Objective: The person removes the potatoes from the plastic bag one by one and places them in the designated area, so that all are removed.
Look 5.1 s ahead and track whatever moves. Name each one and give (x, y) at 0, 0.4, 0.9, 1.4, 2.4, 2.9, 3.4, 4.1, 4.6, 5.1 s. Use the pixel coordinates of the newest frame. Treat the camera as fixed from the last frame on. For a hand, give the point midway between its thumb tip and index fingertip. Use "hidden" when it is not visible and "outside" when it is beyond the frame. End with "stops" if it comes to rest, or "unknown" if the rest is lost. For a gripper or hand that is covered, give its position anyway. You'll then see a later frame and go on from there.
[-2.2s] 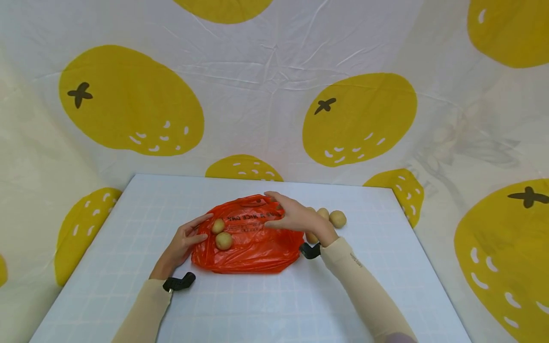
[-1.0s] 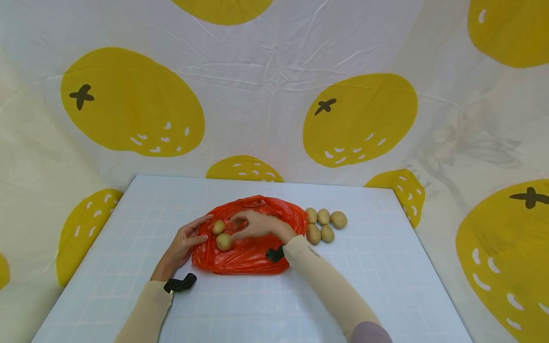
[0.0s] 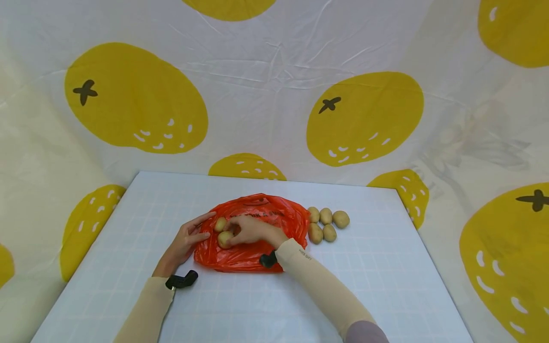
round yellow potato: (226, 240) (226, 239) (233, 233) (244, 228) (266, 223) (281, 221) (299, 222) (319, 223) (329, 227) (337, 231)
right hand: (222, 240) (223, 240) (229, 234) (241, 228) (266, 223) (282, 222) (300, 222) (320, 223) (329, 227) (338, 230)

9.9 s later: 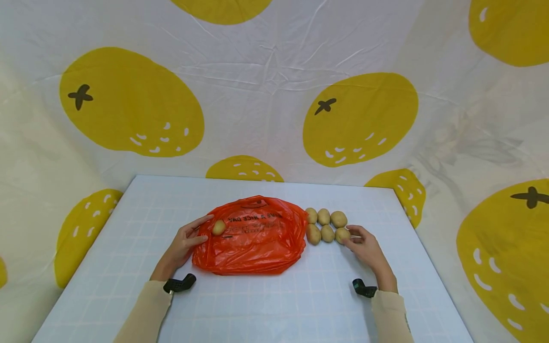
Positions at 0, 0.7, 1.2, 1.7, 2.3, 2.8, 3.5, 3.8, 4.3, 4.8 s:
right hand: (345, 235) (345, 236) (345, 235) (345, 235) (345, 234) (345, 233) (343, 220) (330, 214) (303, 213) (272, 214)

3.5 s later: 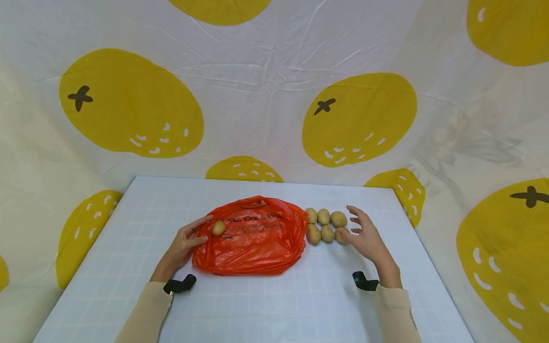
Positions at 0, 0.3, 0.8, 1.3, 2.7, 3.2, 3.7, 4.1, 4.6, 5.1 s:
right hand: (343, 220) (330, 214) (303, 213) (272, 214) (245, 217) (241, 218) (236, 219) (231, 221) (223, 226) (219, 228)

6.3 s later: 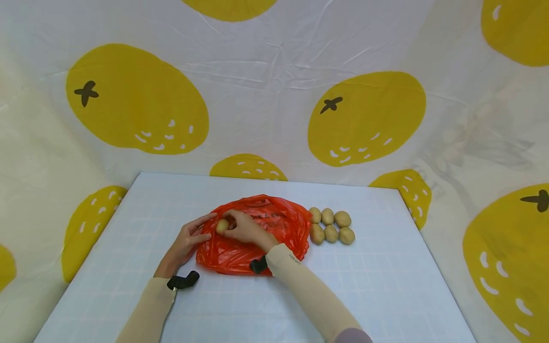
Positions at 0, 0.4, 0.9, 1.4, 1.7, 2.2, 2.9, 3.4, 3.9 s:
small oval yellow potato: (223, 226) (222, 226) (224, 226) (235, 214) (242, 209) (257, 204) (276, 200) (285, 198) (293, 199)
right hand: (218, 226) (220, 226) (222, 227) (233, 216) (240, 210) (256, 205) (275, 201) (284, 200) (293, 199)

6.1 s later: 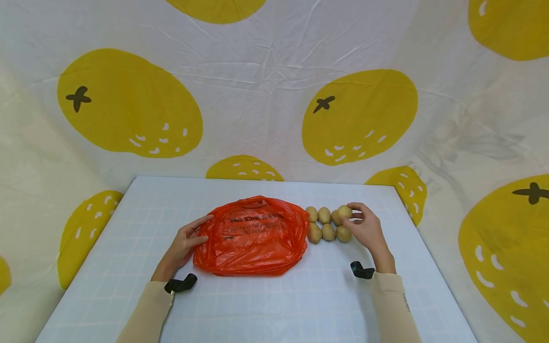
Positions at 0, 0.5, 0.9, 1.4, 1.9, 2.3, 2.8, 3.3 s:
small oval yellow potato: (345, 212) (352, 216) (355, 217) stops
right hand: (346, 214) (353, 215) (356, 216) (359, 219) stops

